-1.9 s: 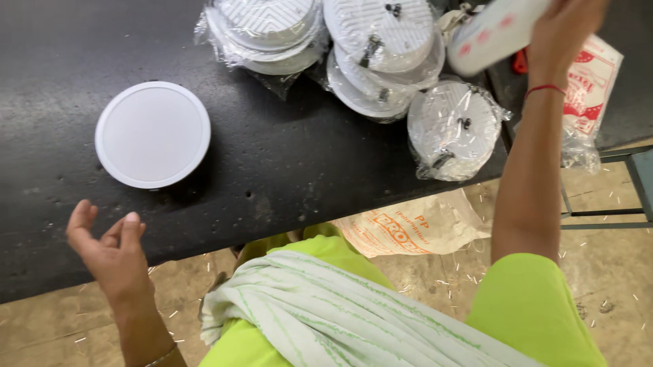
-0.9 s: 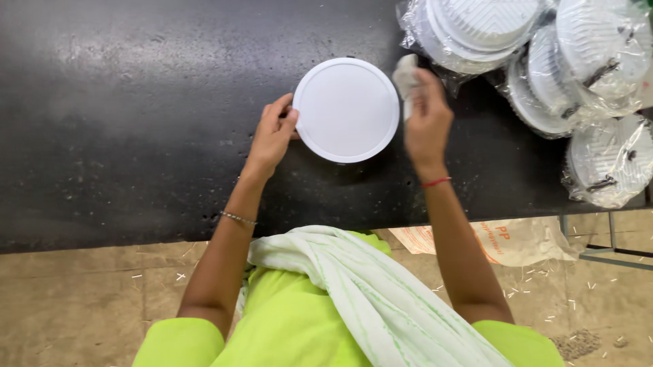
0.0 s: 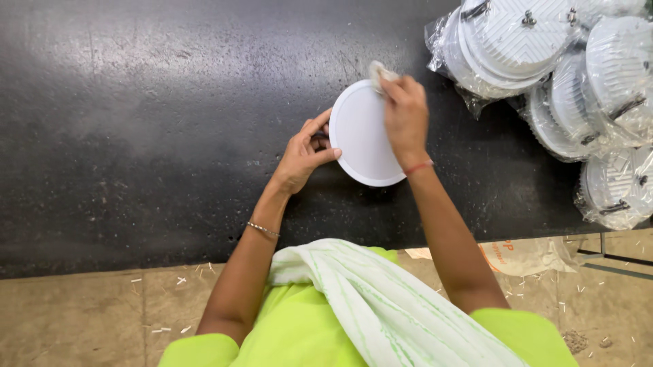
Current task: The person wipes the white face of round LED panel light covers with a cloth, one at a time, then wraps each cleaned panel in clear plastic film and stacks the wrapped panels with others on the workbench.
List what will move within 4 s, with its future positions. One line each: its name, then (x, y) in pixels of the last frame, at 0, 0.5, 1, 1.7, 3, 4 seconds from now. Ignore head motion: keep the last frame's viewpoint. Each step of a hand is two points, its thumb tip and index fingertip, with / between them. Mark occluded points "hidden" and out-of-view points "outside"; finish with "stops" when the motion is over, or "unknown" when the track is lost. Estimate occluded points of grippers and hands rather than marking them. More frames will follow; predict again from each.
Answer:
round white LED panel light: (375, 133) (375, 132) (376, 132) (378, 133) (412, 130) (412, 130)
small off-white cloth: (382, 75) (394, 77) (382, 163) (408, 138) (476, 153) (476, 153)
left hand: (340, 156)/(338, 113) (341, 156)/(338, 112) (332, 145)/(335, 114) (335, 143)/(330, 110) (447, 204)/(447, 185) (509, 278)/(504, 278)
right hand: (389, 97)/(382, 83) (394, 91)/(388, 76) (401, 178)/(384, 165) (421, 155)/(409, 140) (573, 258)/(581, 254) (488, 309)/(487, 300)

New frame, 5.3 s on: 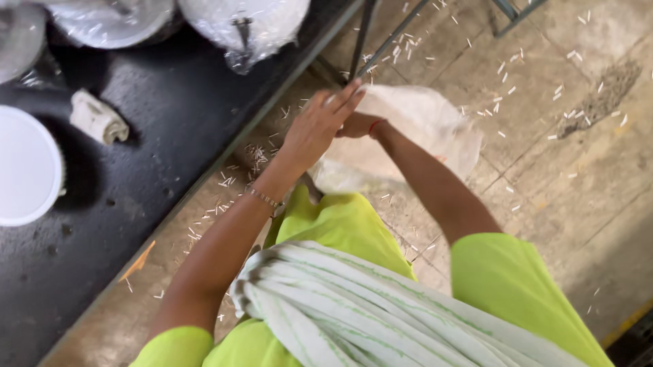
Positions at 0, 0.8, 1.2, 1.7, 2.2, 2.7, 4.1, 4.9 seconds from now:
round white LED panel light: (20, 165) (20, 165) (20, 165) (20, 165) (20, 165) (20, 165) (96, 208) (51, 207)
clear plastic bag: hidden (314, 70) (102, 147) outside outside outside (20, 269) (3, 236)
left hand: (336, 126)/(362, 90) (244, 152)/(247, 102) (58, 241)/(54, 230) outside outside (1, 326)/outside outside outside
right hand: (326, 141)/(324, 127) outside (96, 18)/(86, 2) (11, 239)/(10, 228) outside outside (67, 153)/(71, 166) (49, 161)/(41, 169)

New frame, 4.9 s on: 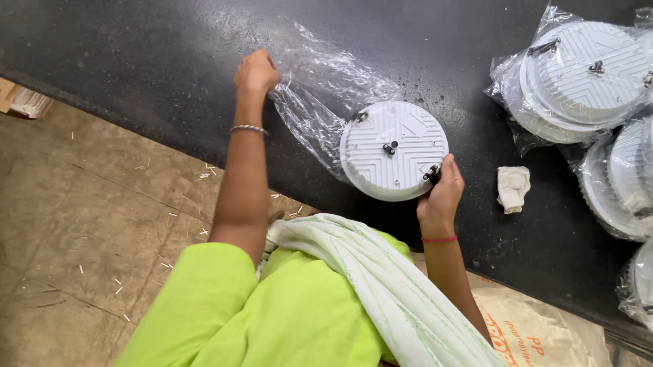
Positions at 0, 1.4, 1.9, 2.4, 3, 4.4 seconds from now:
round white LED panel light: (394, 151) (323, 103) (317, 94) (321, 82) (343, 93) (395, 193)
clear plastic bag: (326, 97) (286, 82) (303, 85) (325, 103) (373, 78) (411, 176)
left hand: (277, 73)/(271, 64) (378, 127)/(369, 70) (382, 114)/(385, 110) (249, 114)/(274, 76) (326, 93)/(326, 58) (418, 173)/(413, 140)
right hand: (452, 156)/(436, 146) (373, 112)/(362, 100) (350, 116)/(351, 112) (357, 104)/(356, 93) (494, 95)/(483, 78) (411, 156)/(405, 139)

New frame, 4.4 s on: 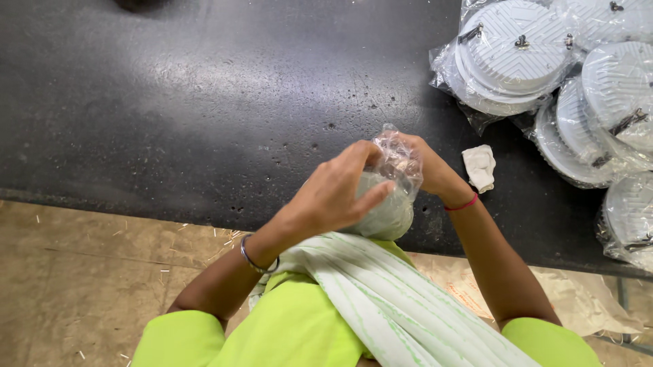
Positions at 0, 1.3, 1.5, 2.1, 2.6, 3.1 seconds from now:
round white LED panel light: (375, 206) (358, 204) (361, 203) (365, 202) (524, 225) (492, 176)
small off-white cloth: (479, 167) (479, 167) (479, 167) (479, 167) (479, 161) (376, 115)
clear plastic bag: (386, 186) (361, 196) (361, 195) (367, 197) (520, 222) (487, 176)
left hand: (391, 185)/(377, 155) (342, 173)/(361, 167) (358, 182)/(355, 170) (353, 152)/(367, 138) (459, 187)/(487, 171) (356, 139)/(351, 96)
right hand: (381, 166)/(371, 151) (374, 153)/(369, 159) (374, 158)/(369, 162) (395, 180)/(401, 169) (557, 266)/(552, 263) (557, 206)/(569, 201)

